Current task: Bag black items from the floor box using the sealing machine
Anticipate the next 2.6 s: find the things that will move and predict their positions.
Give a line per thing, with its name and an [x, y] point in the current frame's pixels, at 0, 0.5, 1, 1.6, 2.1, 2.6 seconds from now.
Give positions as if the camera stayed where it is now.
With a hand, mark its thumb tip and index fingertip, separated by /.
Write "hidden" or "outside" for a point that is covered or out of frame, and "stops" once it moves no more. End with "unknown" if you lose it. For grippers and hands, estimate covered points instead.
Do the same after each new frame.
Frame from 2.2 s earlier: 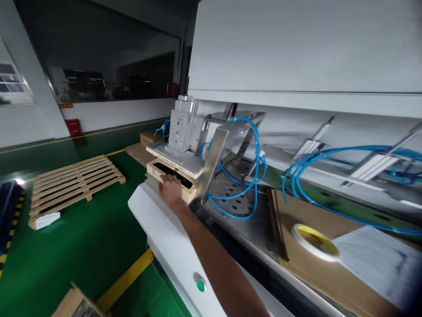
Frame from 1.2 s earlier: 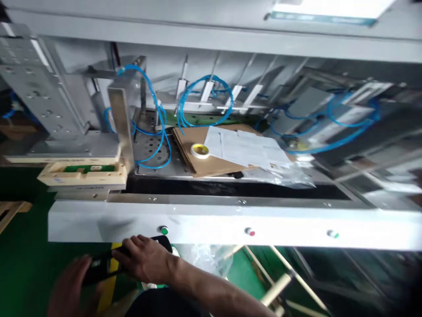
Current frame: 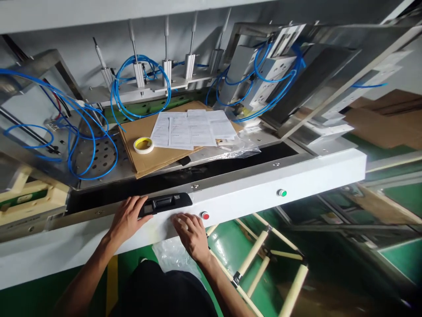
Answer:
long black plastic panel: [163, 203] [157, 204] [157, 204] [154, 208] [156, 206] [162, 204]
clear plastic bag: hidden [154, 223] [154, 223] [154, 213] [163, 204] [169, 204]
left hand: [150, 211]/[148, 196] [129, 226]/[132, 225] [129, 224]/[131, 223] [124, 213]/[127, 208] [123, 211]/[124, 207] [142, 217]/[145, 205]
right hand: [178, 223]/[172, 217] [178, 218]/[172, 216] [181, 213]/[171, 207] [177, 197]/[171, 194] [149, 210]/[144, 201] [146, 210]/[141, 198]

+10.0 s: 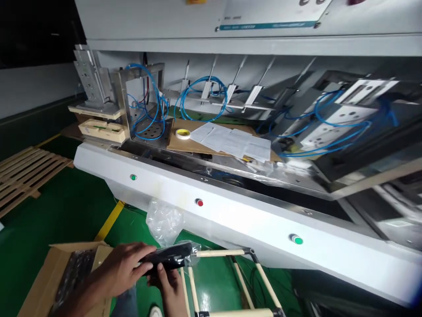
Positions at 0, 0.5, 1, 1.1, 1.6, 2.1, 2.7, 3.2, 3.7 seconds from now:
long black plastic panel: [165, 256] [166, 211] [182, 201] [183, 202] [187, 204] [192, 207] [181, 202] [184, 195] [184, 187]
clear plastic bag: [171, 254] [173, 184] [182, 178] [182, 178] [184, 178] [191, 179] [192, 181] [185, 171] [183, 171]
left hand: [147, 259]/[157, 253] [171, 169]/[165, 174] [178, 163]/[175, 162] [177, 163]/[175, 164] [199, 168]/[200, 161] [202, 162]/[198, 167] [205, 175]/[205, 165] [179, 172]/[180, 166] [178, 167]/[177, 163]
right hand: [158, 264]/[152, 261] [180, 208]/[170, 209] [194, 194]/[187, 190] [195, 195]/[188, 192] [198, 196]/[191, 193] [206, 200]/[196, 203] [190, 194]/[183, 192] [193, 190]/[184, 188] [189, 183]/[184, 189]

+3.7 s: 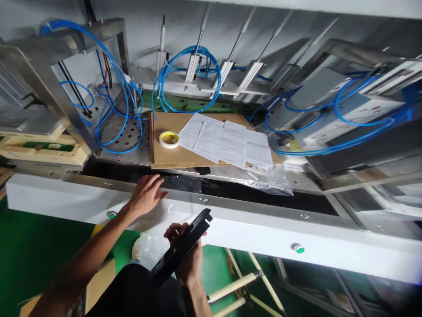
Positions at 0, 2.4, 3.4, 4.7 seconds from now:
long black plastic panel: [181, 247] hidden [42, 141] hidden
clear plastic bag: [173, 195] hidden [162, 200] [162, 200]
left hand: [165, 191]/[164, 182] [38, 198]/[47, 191] [109, 231]/[110, 217] [131, 219]/[127, 204]

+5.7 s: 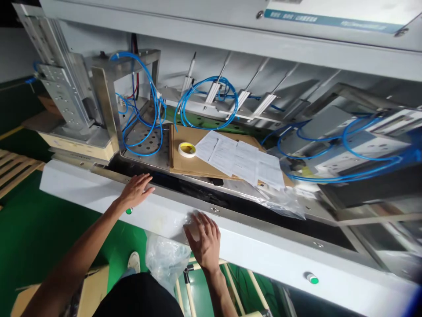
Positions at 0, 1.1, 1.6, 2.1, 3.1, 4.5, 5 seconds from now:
left hand: [152, 186]/[152, 177] outside outside outside outside outside unknown

